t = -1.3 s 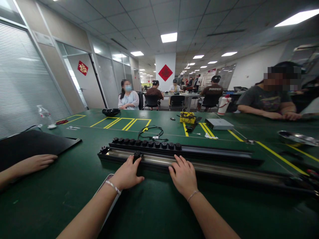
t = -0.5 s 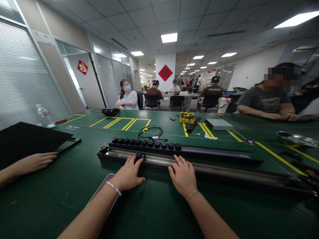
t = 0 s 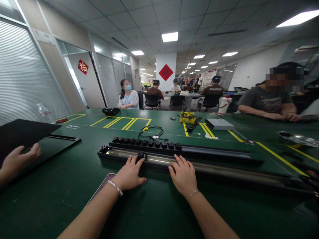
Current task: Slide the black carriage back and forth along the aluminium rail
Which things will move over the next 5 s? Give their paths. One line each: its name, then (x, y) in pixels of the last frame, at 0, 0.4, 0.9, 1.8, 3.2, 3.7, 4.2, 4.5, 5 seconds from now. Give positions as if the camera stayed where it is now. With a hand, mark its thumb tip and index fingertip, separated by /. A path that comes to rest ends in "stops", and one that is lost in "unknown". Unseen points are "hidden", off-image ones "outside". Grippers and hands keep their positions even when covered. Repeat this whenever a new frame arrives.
left hand: (145, 181)/(143, 158) (145, 181)/(144, 158) (145, 181)/(144, 158) (145, 181)/(145, 159) (148, 181)/(147, 159) stops

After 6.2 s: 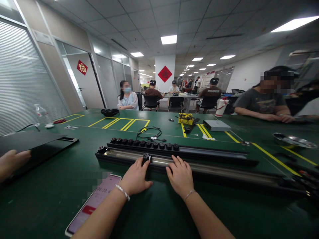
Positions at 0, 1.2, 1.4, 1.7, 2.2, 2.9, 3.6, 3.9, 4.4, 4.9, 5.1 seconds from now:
black carriage with silver top: (147, 157) (149, 158) (149, 158) (149, 157) (150, 158) (151, 158) (152, 158) (152, 158) (153, 158) stops
left hand: (151, 183)/(149, 160) (153, 185)/(151, 161) (153, 185)/(151, 161) (153, 185)/(151, 161) (153, 184)/(152, 161) (153, 185)/(153, 162) (154, 185)/(154, 162) (155, 185)/(154, 162) (157, 184)/(155, 162) (157, 182)/(157, 162) (157, 182)/(158, 162)

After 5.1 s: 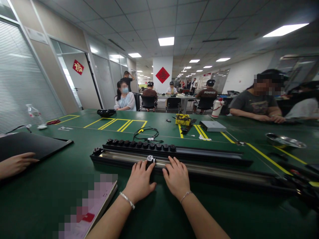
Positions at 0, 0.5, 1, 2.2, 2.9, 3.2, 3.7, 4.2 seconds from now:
right hand: (165, 168)/(165, 168) (165, 169)/(165, 166) (165, 169)/(165, 160) (165, 168)/(165, 160) (165, 169)/(164, 160) (165, 169)/(162, 161) stops

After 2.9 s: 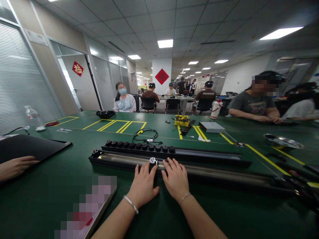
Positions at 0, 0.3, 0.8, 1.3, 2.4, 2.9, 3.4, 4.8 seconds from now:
left hand: (157, 188)/(157, 166) (158, 188)/(157, 166) (158, 187)/(158, 166) (158, 188)/(158, 167) (159, 188)/(160, 167) (159, 188)/(161, 167) (159, 188)/(161, 168) (159, 173)/(157, 162)

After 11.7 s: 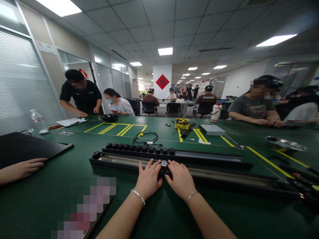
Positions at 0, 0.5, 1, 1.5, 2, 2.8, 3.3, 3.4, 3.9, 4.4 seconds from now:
right hand: (167, 175)/(166, 166) (167, 173)/(167, 167) (167, 173)/(167, 168) (167, 173)/(167, 168) (169, 173)/(168, 167) (170, 171)/(168, 162) (170, 168)/(169, 162) stops

